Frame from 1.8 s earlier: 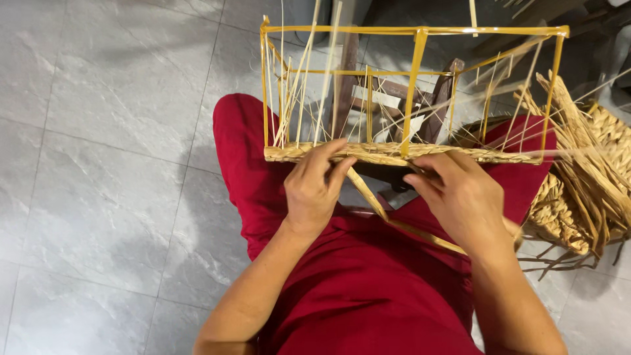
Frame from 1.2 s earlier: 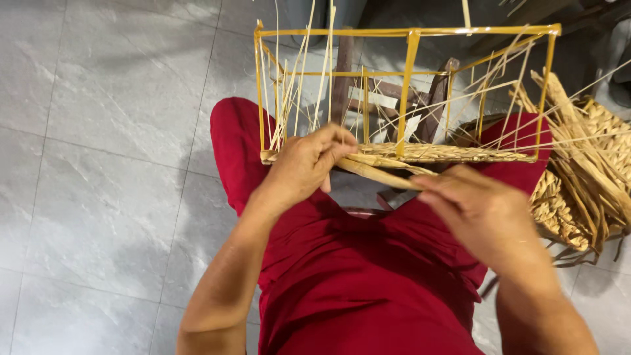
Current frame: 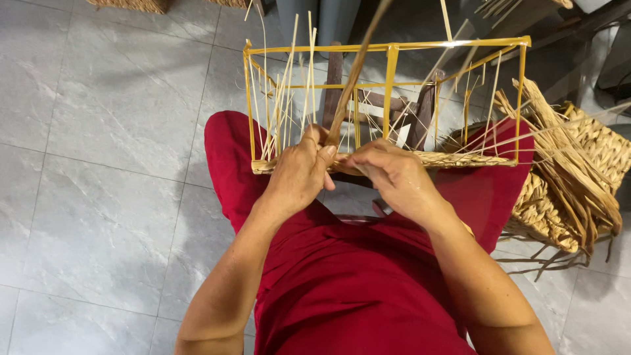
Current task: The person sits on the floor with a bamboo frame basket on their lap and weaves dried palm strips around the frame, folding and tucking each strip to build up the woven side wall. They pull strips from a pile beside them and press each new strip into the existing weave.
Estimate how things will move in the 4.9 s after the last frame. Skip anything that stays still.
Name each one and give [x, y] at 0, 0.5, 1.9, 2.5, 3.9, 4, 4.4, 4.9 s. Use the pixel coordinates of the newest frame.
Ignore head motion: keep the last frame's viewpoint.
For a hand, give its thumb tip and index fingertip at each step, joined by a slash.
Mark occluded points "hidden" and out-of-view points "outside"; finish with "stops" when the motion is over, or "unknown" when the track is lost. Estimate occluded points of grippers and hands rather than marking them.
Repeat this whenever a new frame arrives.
dried palm strip: [355, 74] [473, 138] [437, 178] [420, 173] [381, 182] stops
dried palm strip: [403, 177] [403, 177] [390, 202] [434, 156] [463, 172] [464, 177] [462, 182] [454, 188]
left hand: [331, 145]/[327, 144] [357, 156]/[358, 153] [352, 156]/[348, 151] [361, 155]/[351, 150] [373, 156]/[375, 154] [373, 153]/[369, 155] [367, 150]/[371, 158] [374, 175]/[362, 152]
right hand: [364, 163]/[349, 156] [372, 157]/[378, 153] [417, 230]/[410, 214] [415, 199]/[410, 188] [412, 182]/[407, 173] [414, 182]/[407, 171] [440, 179]/[440, 173] [437, 182]/[429, 180]

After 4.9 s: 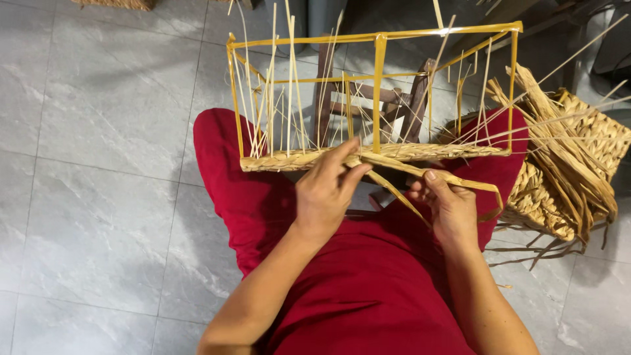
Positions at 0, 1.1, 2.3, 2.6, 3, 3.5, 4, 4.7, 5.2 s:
dried palm strip: [394, 192] [395, 108] [375, 70] [374, 71] [409, 126] [430, 174] [428, 179] [427, 174] [434, 172]
dried palm strip: [449, 178] [461, 273] stops
left hand: [367, 168]/[353, 145] [370, 156]/[362, 150] [366, 160]/[353, 150] [366, 174]/[369, 140] [366, 174]/[370, 146] [374, 152]/[350, 144] [391, 93]/[368, 60] [380, 34]/[389, 36] [295, 73]/[303, 52]
right hand: [432, 173]/[424, 171] [390, 142]/[392, 117] [403, 114]/[402, 89] [409, 108]/[400, 96] [433, 158]/[427, 150] [471, 184]/[484, 185] [464, 185]/[472, 174] [462, 176]/[471, 162] [470, 172]/[482, 163]

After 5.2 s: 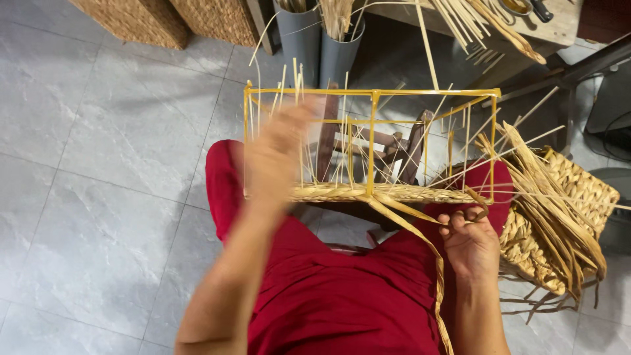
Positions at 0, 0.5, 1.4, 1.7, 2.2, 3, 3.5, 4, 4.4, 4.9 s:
dried palm strip: [424, 216] [429, 213] [419, 237] [419, 237] [419, 237] [419, 237] [419, 237] [442, 233] [484, 207] [508, 177]
dried palm strip: [440, 266] [440, 266] [425, 254] [436, 238] [414, 232] [480, 221] [461, 219] [437, 221] [419, 249] [419, 249]
left hand: [299, 121]/[307, 105] [266, 73]/[272, 90] [370, 214]/[389, 194] [373, 190]/[372, 188] [372, 191]/[370, 188] [384, 201]/[391, 191] [386, 189]/[387, 181] [398, 212]/[399, 198] [381, 192]/[383, 185] [389, 185]/[389, 179]
right hand: [460, 219]/[472, 211] [467, 212]/[476, 201] [436, 279]/[423, 261] [459, 214]/[433, 200] [396, 205]/[391, 200] [549, 236]/[533, 234] [526, 231]/[490, 219] [472, 236]/[472, 217] [412, 211]/[409, 189] [406, 199]/[419, 167]

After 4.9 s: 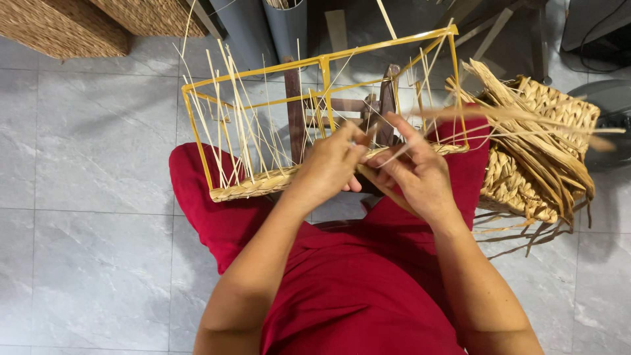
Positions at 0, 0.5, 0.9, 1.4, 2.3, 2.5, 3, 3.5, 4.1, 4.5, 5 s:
dried palm strip: [478, 113] [482, 146] [410, 174] [428, 169] stops
dried palm strip: [406, 206] [406, 206] [406, 206] [406, 206] [406, 206] [406, 206] [406, 206] [406, 206] [391, 194] [390, 191] [383, 186]
broad dried palm strip: hidden hidden hidden hidden [547, 111] [577, 123] [490, 226] [455, 194] [478, 198] [476, 195] [471, 192]
left hand: [362, 149]/[361, 143] [364, 166]/[354, 140] [373, 160]/[376, 153] [363, 163]/[360, 154] [352, 171]/[344, 158] [365, 185]/[364, 177] [425, 219]/[432, 196] [365, 181]/[364, 165] [365, 185]/[366, 178] [367, 185]/[365, 183] [370, 162]/[362, 157]
right hand: [382, 160]/[389, 123] [394, 155]/[408, 154] [446, 177]/[440, 176] [559, 154]/[556, 143] [597, 157]/[608, 155] [612, 169]/[624, 164] [577, 260]/[576, 245] [414, 188]/[419, 177] [391, 176]/[397, 162] [379, 176]/[382, 155] [379, 168]/[387, 158]

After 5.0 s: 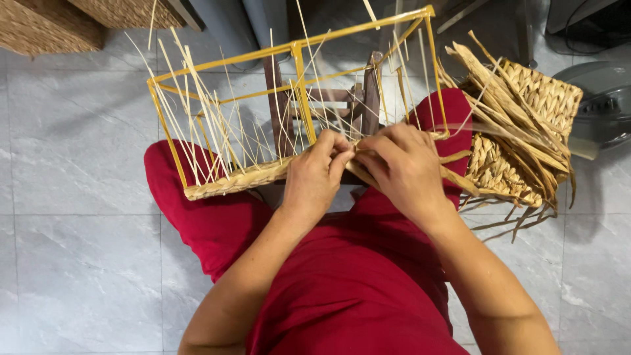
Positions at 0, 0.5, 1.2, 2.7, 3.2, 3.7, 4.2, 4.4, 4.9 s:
dried palm strip: [456, 156] [456, 156] [456, 156] [456, 156] [392, 173] [422, 143] [501, 130] [451, 123] [438, 63]
dried palm strip: [365, 177] [380, 171] [406, 151] hidden hidden hidden hidden hidden hidden
broad dried palm strip: [454, 178] [397, 174] [426, 148] [434, 153] [431, 151] [412, 162] [455, 165] [461, 167] [482, 117]
left hand: [350, 151]/[342, 146] [357, 156]/[359, 135] [351, 154]/[356, 146] [371, 146]/[377, 141] [373, 155]/[365, 138] [385, 152]/[376, 141] [369, 157]/[375, 140] [369, 152]/[377, 139] [374, 136]/[373, 132]
right hand: [359, 158]/[367, 147] [404, 180]/[406, 172] [376, 145]/[374, 130] [459, 146]/[446, 146] [410, 181]/[397, 187] [431, 157]/[428, 144] [387, 136]/[387, 122] [444, 125]/[441, 123] [421, 159]/[408, 139]

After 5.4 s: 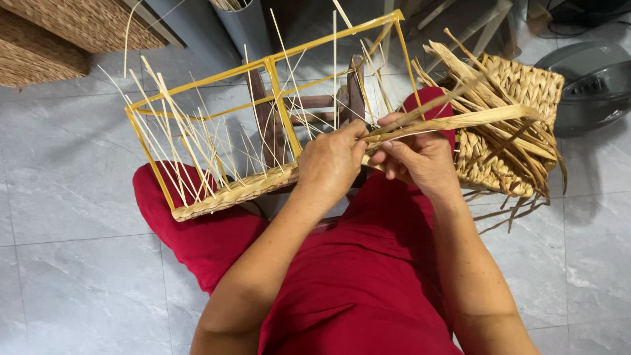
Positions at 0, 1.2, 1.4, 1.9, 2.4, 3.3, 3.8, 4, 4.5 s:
dried palm strip: [434, 104] [464, 140] [474, 135] [443, 144] [470, 131] [409, 138] [428, 145] stops
broad dried palm strip: [463, 119] [474, 144] [474, 152] [447, 186] [416, 203] [416, 203] [416, 203] [416, 203] [392, 176]
left hand: [365, 141]/[362, 137] [370, 168]/[357, 146] [368, 139]/[364, 131] [382, 153]/[373, 149] [372, 149]/[366, 141] [380, 146]/[381, 139] [378, 131]/[382, 138] [370, 143]/[366, 128] [377, 139]/[375, 134]
right hand: [387, 142]/[383, 121] [435, 141]/[431, 139] [412, 173]/[403, 180] [492, 117]/[495, 104] [382, 141]/[377, 112] [433, 147]/[436, 125] [438, 147]/[435, 147] [437, 146]/[439, 142] [397, 194]/[403, 181]

